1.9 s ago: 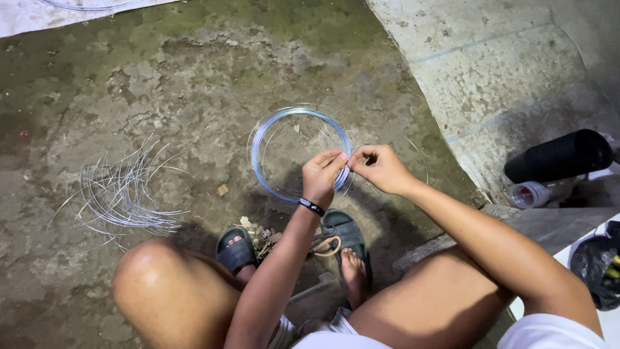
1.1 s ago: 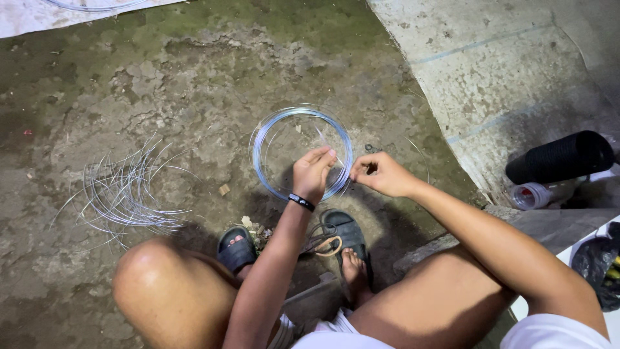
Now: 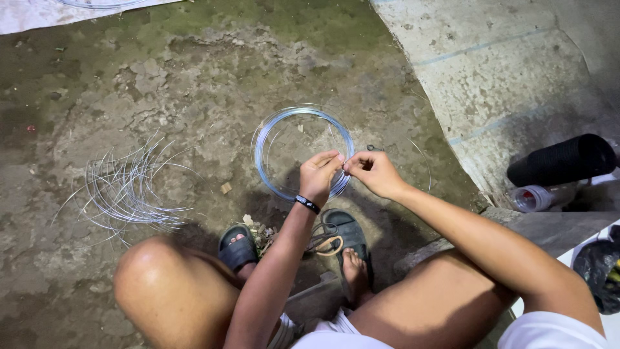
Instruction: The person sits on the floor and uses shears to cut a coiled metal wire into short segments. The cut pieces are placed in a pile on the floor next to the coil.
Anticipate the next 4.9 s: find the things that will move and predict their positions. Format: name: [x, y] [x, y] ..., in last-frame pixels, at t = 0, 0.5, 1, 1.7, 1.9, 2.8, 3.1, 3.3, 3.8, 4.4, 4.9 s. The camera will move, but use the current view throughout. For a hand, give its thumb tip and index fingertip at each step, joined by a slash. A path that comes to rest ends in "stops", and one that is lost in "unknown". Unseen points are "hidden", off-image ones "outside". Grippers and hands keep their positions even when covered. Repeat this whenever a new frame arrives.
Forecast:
metal shears with tan handle: [322, 246] [322, 246] [322, 246] [322, 246] [322, 246] [301, 243] [299, 233] [289, 209] [286, 162] [288, 151] [286, 152]
short thin wire segment: [342, 162] [339, 162] [335, 158] [331, 151] [323, 125] [283, 131] [286, 130] [287, 131] [288, 131] [297, 149] [297, 151]
left hand: [339, 158]/[338, 153] [333, 157]/[333, 151] [329, 153]/[331, 151] [328, 152]/[331, 152] [321, 131]/[322, 129] [283, 136]/[284, 138] [283, 136]/[284, 136] [283, 137]/[285, 139] [288, 135]/[289, 136] [299, 153]/[300, 153] [299, 154]/[300, 154]
right hand: [348, 168]/[347, 170] [345, 173]/[346, 175] [341, 172]/[342, 172] [335, 179]/[339, 177] [352, 212]/[350, 207] [314, 243]/[300, 232] [315, 241]/[316, 231] [322, 230]/[316, 208] [330, 177]/[312, 175] [315, 173]/[308, 166] [312, 172]/[307, 171]

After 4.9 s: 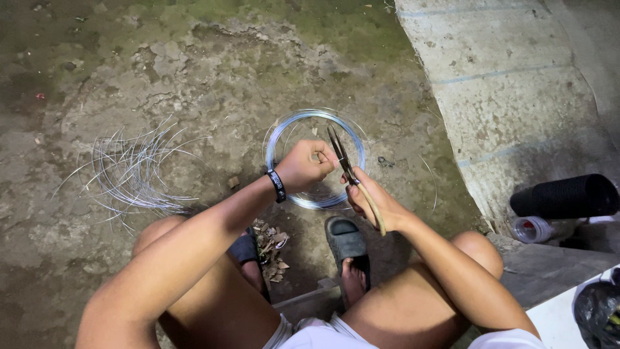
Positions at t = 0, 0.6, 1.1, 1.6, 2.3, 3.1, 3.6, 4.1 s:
metal shears with tan handle: [352, 179] [352, 187] [355, 187] [383, 160] [380, 162] [366, 158] [202, 118] hidden
short thin wire segment: [331, 162] [333, 166] [336, 164] [339, 166] [343, 170] [318, 158] [131, 126] [35, 156]
left hand: [334, 165]/[334, 165] [333, 169]/[334, 169] [335, 170]/[336, 169] [344, 168]/[343, 168] [347, 173]/[345, 172] [325, 157]/[324, 158] [141, 111]/[134, 112] [42, 138]/[39, 145]
right hand: [348, 188]/[340, 184] [347, 203]/[338, 183] [353, 202]/[342, 178] [361, 167]/[359, 166] [355, 167]/[356, 169] [355, 161]/[355, 163] [219, 125]/[223, 127] [177, 210]/[181, 208]

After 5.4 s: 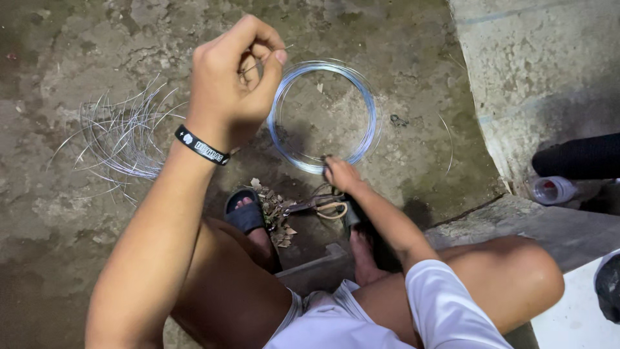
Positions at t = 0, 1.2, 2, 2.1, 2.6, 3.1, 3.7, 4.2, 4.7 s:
short thin wire segment: [263, 61] [296, 66] [316, 77] [312, 73] [301, 72] [294, 76] stops
left hand: [275, 53]/[272, 52] [307, 61]/[305, 60] [332, 76]/[324, 71] [329, 71]/[323, 67] [317, 68]/[314, 66] [312, 67]/[309, 63] [316, 70]/[313, 67] stops
right hand: [326, 170]/[325, 161] [373, 153]/[376, 153] [313, 163]/[310, 158] [316, 162]/[314, 157] [320, 161]/[318, 152] [321, 175]/[320, 169] [332, 169]/[329, 159] [324, 171]/[330, 164] [336, 166]/[339, 163]

